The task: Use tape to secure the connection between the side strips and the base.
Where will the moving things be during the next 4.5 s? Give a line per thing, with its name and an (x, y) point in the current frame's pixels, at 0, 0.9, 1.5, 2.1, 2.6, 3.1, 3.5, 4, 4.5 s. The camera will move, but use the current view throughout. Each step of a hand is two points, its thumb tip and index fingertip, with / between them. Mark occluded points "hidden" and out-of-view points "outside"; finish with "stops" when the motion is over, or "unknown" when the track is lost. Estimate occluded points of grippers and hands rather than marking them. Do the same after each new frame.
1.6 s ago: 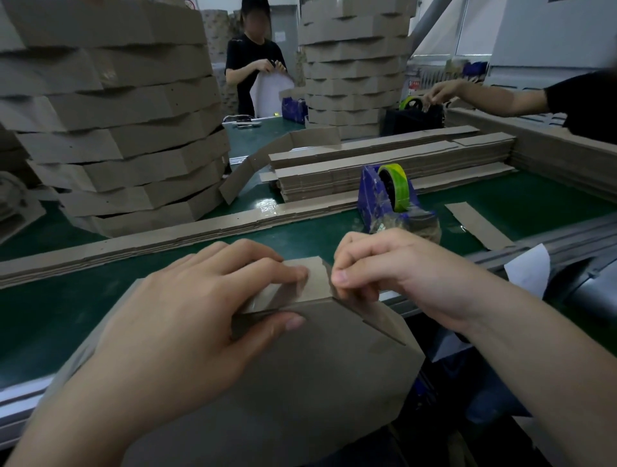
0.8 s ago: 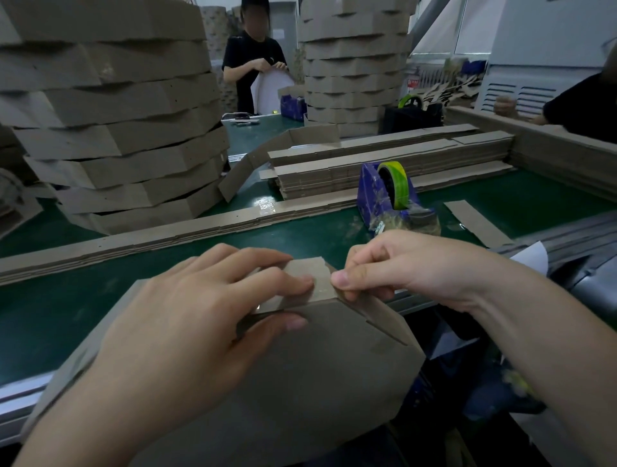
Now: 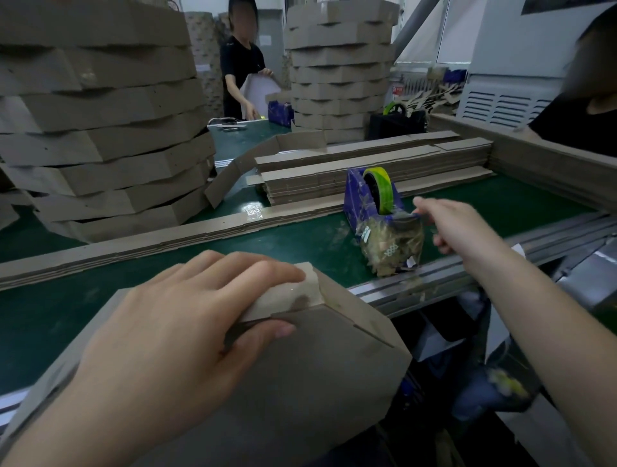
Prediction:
assembled octagonal cardboard box: (246, 377) (246, 368) (241, 381) (244, 386) (247, 388) (247, 390) (248, 412) (35, 253) hidden
left hand: (293, 328)/(300, 290) (288, 320)/(297, 284) (285, 328)/(283, 298) (290, 329)/(296, 270) (291, 325)/(292, 286) (295, 324)/(284, 296) (276, 388)/(257, 295) unknown
right hand: (412, 198)/(407, 214) (419, 253)/(427, 264) (299, 271)/(316, 283) (310, 274)/(325, 287) (311, 284)/(352, 306) (295, 256)/(286, 294) (272, 368)/(261, 279) outside unknown

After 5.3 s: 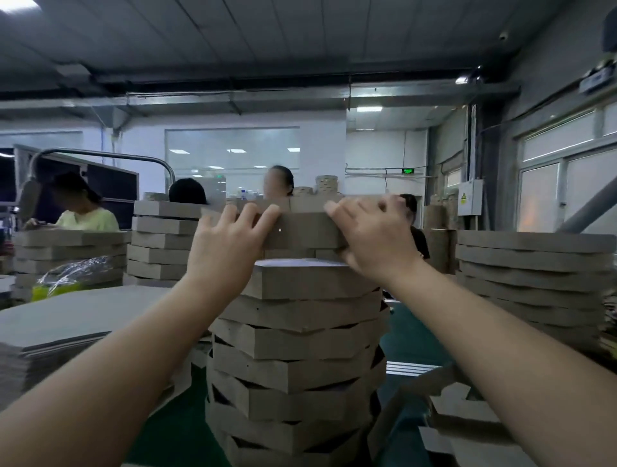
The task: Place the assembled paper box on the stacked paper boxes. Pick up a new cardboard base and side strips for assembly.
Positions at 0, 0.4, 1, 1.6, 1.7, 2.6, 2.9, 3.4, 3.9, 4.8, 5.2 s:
assembled octagonal cardboard box: (304, 227) (302, 232) (303, 246) (304, 246) (304, 248) (300, 248) (311, 251) stops
octagonal cardboard base: (82, 310) (82, 310) (82, 310) (82, 310) (82, 310) (79, 317) (72, 328) outside outside hidden hidden
left hand: (231, 250)/(262, 209) (226, 251)/(254, 219) (252, 245)/(246, 220) (239, 281)/(232, 253) (201, 294)/(195, 275) (105, 336)/(113, 326) (126, 341)/(137, 322) (52, 406)/(80, 357) outside outside outside
right hand: (350, 248)/(334, 205) (323, 244)/(302, 214) (296, 276)/(296, 233) (297, 283)/(298, 222) (290, 282)/(291, 224) (276, 281)/(277, 233) (280, 290)/(279, 237) (262, 222)/(247, 234) (525, 406)/(508, 378) outside outside

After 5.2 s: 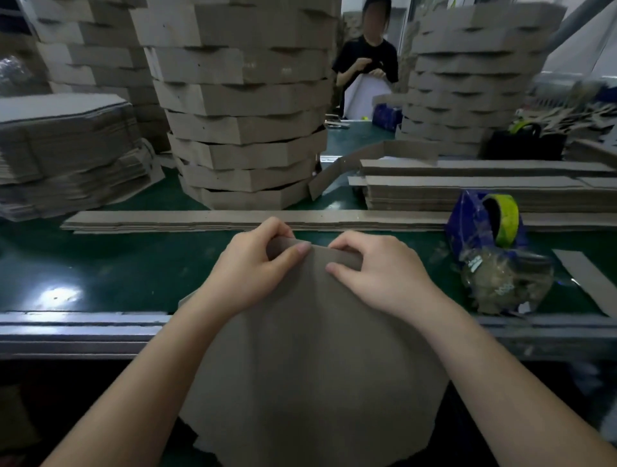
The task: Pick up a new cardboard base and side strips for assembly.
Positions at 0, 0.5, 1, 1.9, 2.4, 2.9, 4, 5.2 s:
octagonal cardboard base: (313, 361) (316, 349) (310, 341) (340, 306) stops
long creased cardboard side strip: (386, 218) (356, 216) (353, 200) (351, 182) (374, 186) (373, 182) (373, 107) outside
left hand: (305, 245)/(293, 245) (313, 240)/(310, 255) (313, 234)/(318, 252) (284, 164)/(292, 165) (267, 163)/(274, 164) (255, 147)/(260, 147) (210, 43)/(223, 41) outside
right hand: (323, 261)/(324, 252) (332, 224)/(341, 203) (340, 206)/(348, 194) (346, 201)/(356, 173) (403, 204)/(401, 190) (393, 201)/(397, 188) (429, 171)/(429, 160) outside

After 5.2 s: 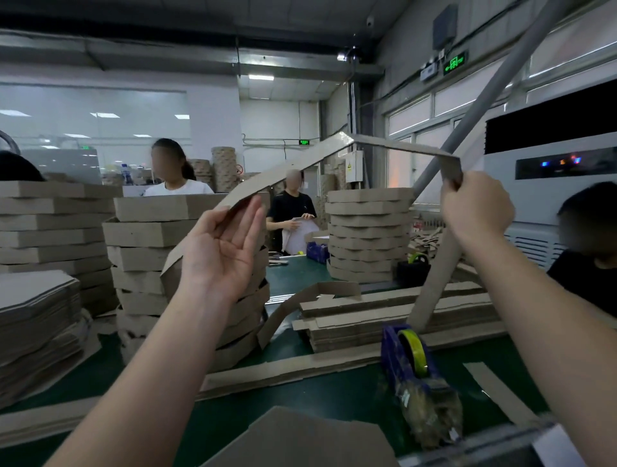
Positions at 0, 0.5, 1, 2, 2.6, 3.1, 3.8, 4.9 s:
octagonal cardboard base: (304, 445) (304, 445) (304, 445) (304, 445) (304, 445) (304, 445) (304, 445) outside
long creased cardboard side strip: (371, 141) (444, 130) (476, 231) (414, 347) (380, 354) (375, 338) (389, 391) (372, 407)
left hand: (236, 209)/(244, 200) (276, 227)/(280, 218) (331, 265)/(342, 255) (404, 346)/(413, 334) (298, 337)/(324, 331) (304, 332)/(318, 319) (360, 361)/(353, 339) (258, 450)/(247, 455)
right hand: (453, 175)/(454, 191) (577, 159)/(586, 161) (584, 308)/(560, 285) (337, 354)/(333, 305) (367, 369)/(361, 340) (364, 369)/(345, 325) (276, 379)/(273, 342) (350, 423)/(328, 392)

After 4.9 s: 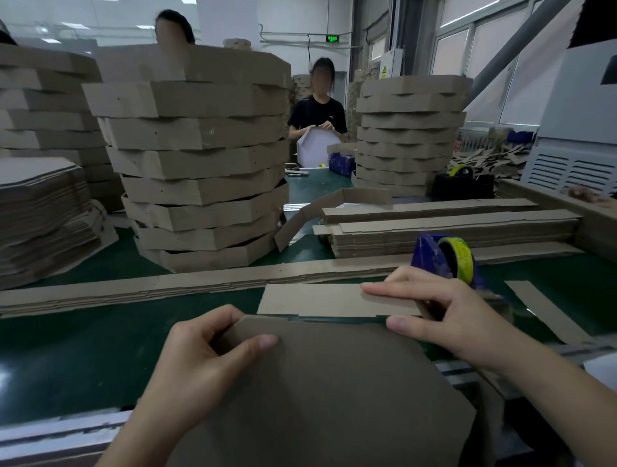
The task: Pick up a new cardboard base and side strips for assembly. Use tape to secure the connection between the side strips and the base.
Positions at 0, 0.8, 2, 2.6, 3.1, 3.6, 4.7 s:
octagonal cardboard base: (313, 404) (319, 443) (324, 446) (327, 442) (332, 443) (339, 444) (324, 462)
long creased cardboard side strip: (419, 310) (419, 327) (431, 358) (435, 359) (442, 361) (436, 355) (420, 353)
left hand: (274, 342)/(262, 346) (273, 351)/(254, 349) (341, 337)/(363, 311) (339, 335)/(365, 311) (343, 335)/(370, 315) (347, 334)/(371, 311) (339, 350)/(352, 329)
right hand: (388, 324)/(361, 290) (374, 343)/(345, 303) (479, 275)/(486, 299) (481, 273)/(499, 280) (499, 305)/(500, 313) (469, 329)/(473, 334) (354, 342)/(343, 375)

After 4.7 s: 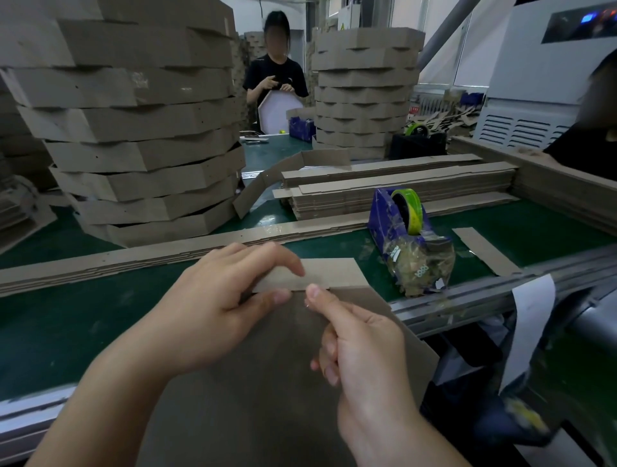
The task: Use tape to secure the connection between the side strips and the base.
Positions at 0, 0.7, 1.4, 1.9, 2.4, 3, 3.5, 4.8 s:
octagonal cardboard base: (280, 390) (279, 393) (282, 390) (286, 392) (296, 395) (268, 407) (277, 398) (291, 406)
long creased cardboard side strip: (366, 287) (358, 284) (342, 274) (341, 288) (332, 293) (294, 303) (318, 299) (346, 296)
left hand: (290, 291)/(303, 272) (318, 276)/(303, 284) (296, 322)/(306, 266) (353, 318)/(335, 266) (261, 333)/(266, 279) (255, 325)/(276, 297) (297, 316)/(314, 292) (304, 313)/(319, 288)
right hand: (307, 286)/(299, 318) (298, 305)/(290, 310) (372, 246)/(357, 243) (334, 256)/(321, 285) (354, 282)/(340, 286) (296, 288)/(296, 286) (325, 275)/(302, 280) (446, 244)/(451, 251)

